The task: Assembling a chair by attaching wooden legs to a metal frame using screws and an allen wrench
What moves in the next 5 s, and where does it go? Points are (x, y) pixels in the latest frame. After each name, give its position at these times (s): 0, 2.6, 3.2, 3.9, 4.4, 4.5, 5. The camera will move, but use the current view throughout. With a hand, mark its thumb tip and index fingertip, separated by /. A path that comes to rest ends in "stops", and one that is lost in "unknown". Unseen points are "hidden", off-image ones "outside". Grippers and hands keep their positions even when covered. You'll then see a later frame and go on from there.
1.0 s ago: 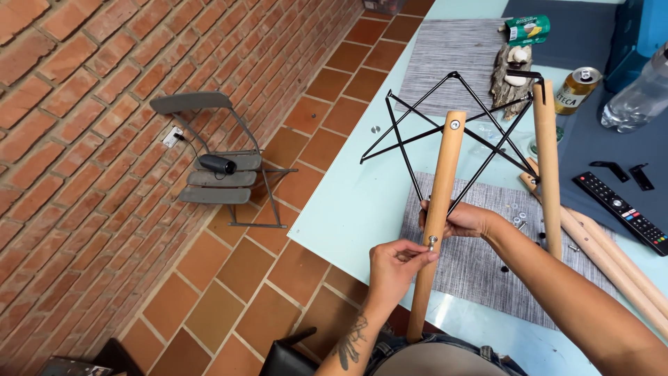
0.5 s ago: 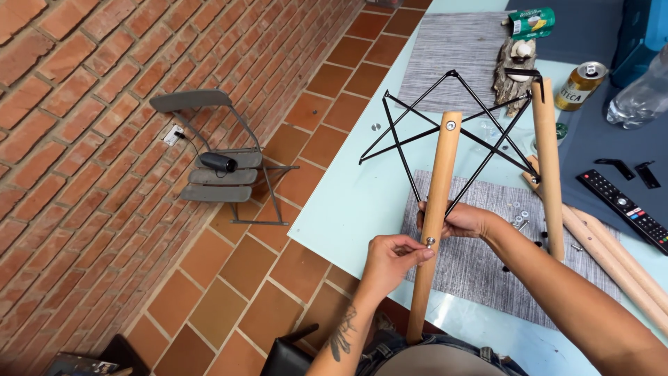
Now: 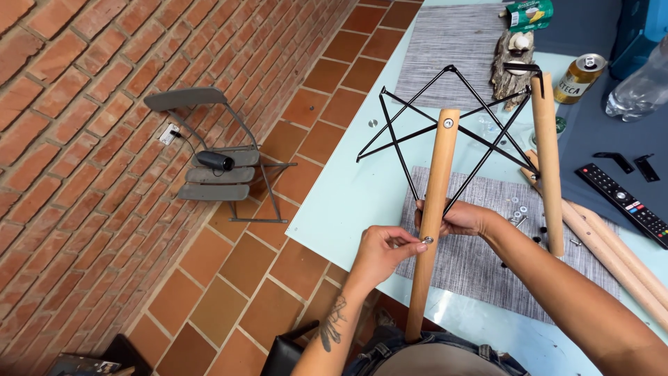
black metal chair frame with wooden legs: (470, 140) (472, 141) (474, 141) (475, 140) (484, 156) (487, 149) (488, 140)
left hand: (428, 248)/(422, 244) (426, 252)/(424, 247) (425, 241)/(440, 261) (429, 245)/(435, 252) (424, 243)/(426, 247) (422, 242)/(426, 244) (391, 233)/(418, 237)
right hand: (413, 211)/(427, 217) (413, 217)/(428, 221) (416, 208)/(427, 231) (423, 216)/(432, 227) (418, 212)/(396, 199) (423, 210)/(406, 198) (435, 205)/(444, 201)

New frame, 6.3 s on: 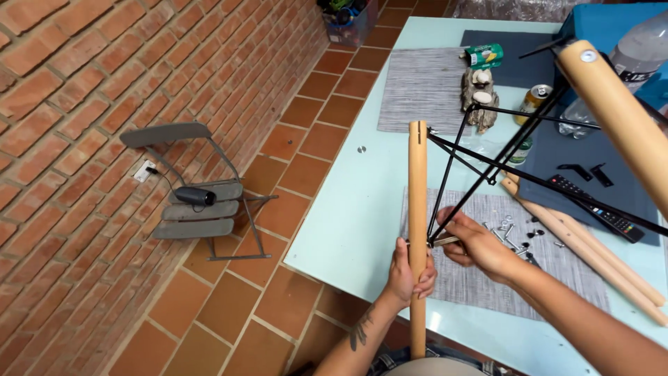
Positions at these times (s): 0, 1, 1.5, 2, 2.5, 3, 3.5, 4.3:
black metal chair frame with wooden legs: (491, 164) (472, 156) (471, 156) (475, 155) (474, 152) (485, 151) (482, 154) (484, 157)
small metal socket wrench: (446, 241) (450, 240) (447, 235) (449, 237) (451, 240) (453, 226) (449, 237) (453, 239)
right hand: (447, 225)/(436, 222) (473, 230)/(450, 234) (455, 248)/(443, 223) (446, 217)/(457, 251) (452, 258)/(440, 237) (454, 225)/(446, 226) (447, 238)/(441, 231) (440, 231)/(465, 247)

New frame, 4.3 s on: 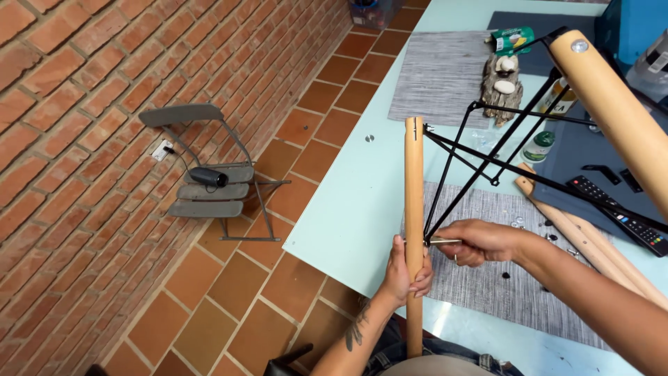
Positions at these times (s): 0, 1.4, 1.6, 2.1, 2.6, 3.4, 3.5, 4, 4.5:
black metal chair frame with wooden legs: (488, 159) (504, 165) (523, 170) (486, 159) (485, 161) (499, 156) (501, 155) (482, 149) (490, 156)
right hand: (434, 231)/(457, 250) (450, 231)/(446, 249) (456, 240)/(448, 241) (458, 250)/(446, 237) (446, 248)/(446, 241) (449, 227)/(448, 249) (453, 234)/(448, 240) (461, 233)/(457, 229) (440, 251)/(448, 245)

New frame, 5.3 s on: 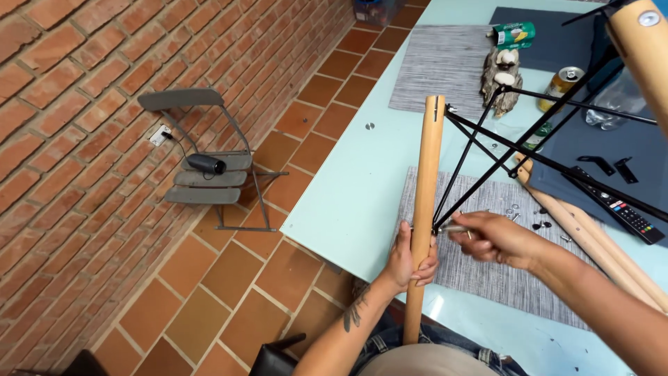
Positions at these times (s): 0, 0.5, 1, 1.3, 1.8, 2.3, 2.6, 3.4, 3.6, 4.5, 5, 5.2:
black metal chair frame with wooden legs: (514, 147) (502, 149) (517, 153) (516, 152) (528, 155) (530, 160) (527, 158) (547, 171) (559, 178) (575, 197) (491, 166) (469, 162)
small metal socket wrench: (454, 229) (445, 227) (450, 234) (453, 234) (454, 235) (453, 240) (454, 237) (461, 243) (466, 247) (472, 251) (432, 241) (430, 234)
left hand: (399, 223)/(434, 246) (397, 224)/(431, 247) (401, 225)/(435, 250) (403, 226)/(436, 250) (408, 225)/(439, 251) (407, 227)/(440, 253) (407, 226)/(442, 252) (411, 237)/(445, 269) (416, 238)/(447, 275) (421, 243)/(452, 276) (378, 230)/(412, 259) (373, 230)/(406, 267)
right hand: (455, 214)/(458, 241) (448, 240)/(453, 232) (453, 229)/(458, 245) (448, 220)/(463, 245) (457, 242)/(463, 237) (457, 233)/(466, 244) (455, 225)/(467, 247) (477, 230)/(457, 240) (483, 227)/(461, 249) (469, 227)/(471, 253) (453, 228)/(430, 237) (446, 229)/(429, 235)

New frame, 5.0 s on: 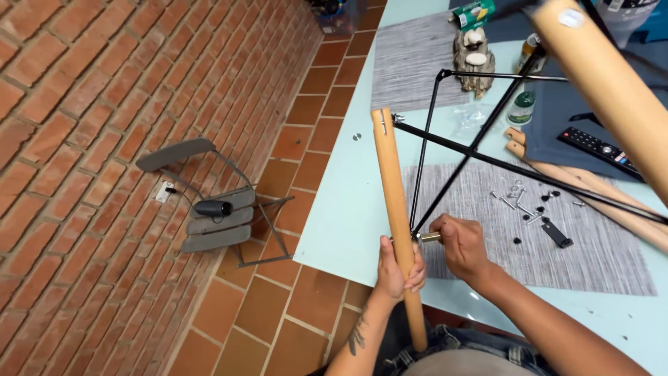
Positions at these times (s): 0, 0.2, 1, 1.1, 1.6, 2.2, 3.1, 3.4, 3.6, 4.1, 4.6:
black metal chair frame with wooden legs: (470, 151) (448, 152) (450, 141) (456, 141) (487, 141) (446, 138) (451, 142) (468, 141) (483, 139) (437, 133) (443, 129)
small metal socket wrench: (430, 237) (425, 232) (425, 228) (426, 229) (442, 229) (429, 228) (434, 230) (436, 230) (438, 231) (443, 212) (432, 222)
left hand: (377, 237)/(416, 258) (372, 238)/(412, 268) (383, 235)/(419, 253) (384, 237)/(421, 256) (397, 236)/(431, 253) (384, 232)/(421, 245) (389, 234)/(427, 250) (388, 238)/(429, 252) (394, 241)/(433, 259) (379, 229)/(417, 244) (391, 225)/(427, 238)
right hand: (446, 220)/(428, 234) (438, 225)/(425, 232) (437, 221)/(429, 229) (436, 215)/(430, 231) (435, 210)/(445, 231) (442, 236)/(439, 233) (442, 225)/(436, 234) (441, 199)/(443, 241) (430, 198)/(450, 240) (448, 195)/(441, 212) (446, 233)/(431, 223)

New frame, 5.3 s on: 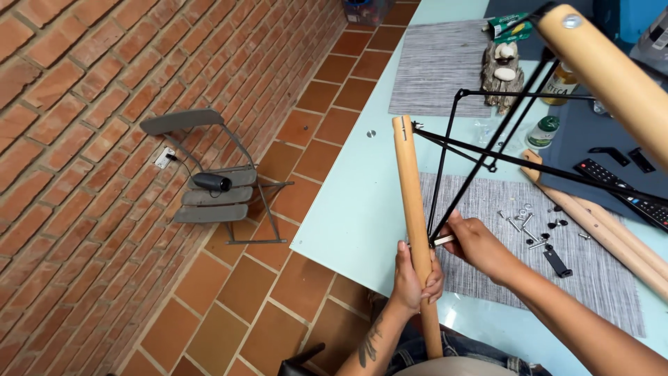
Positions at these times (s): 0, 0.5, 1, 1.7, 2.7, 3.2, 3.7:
black metal chair frame with wooden legs: (485, 153) (478, 148) (485, 146) (456, 138) (461, 141) (470, 142) (473, 145)
small metal socket wrench: (445, 240) (442, 235) (467, 215) (444, 228) (442, 233) (443, 235) (448, 238)
left hand: (398, 242)/(435, 261) (395, 233)/(432, 252) (397, 234)/(434, 252) (396, 230)/(431, 246) (398, 233)/(431, 249) (401, 232)/(435, 250) (403, 234)/(436, 258)
right hand: (450, 210)/(451, 249) (446, 204)/(446, 246) (474, 196)/(468, 219) (456, 231)/(442, 227) (452, 240)/(441, 231) (453, 253)/(447, 233) (470, 257)/(440, 234)

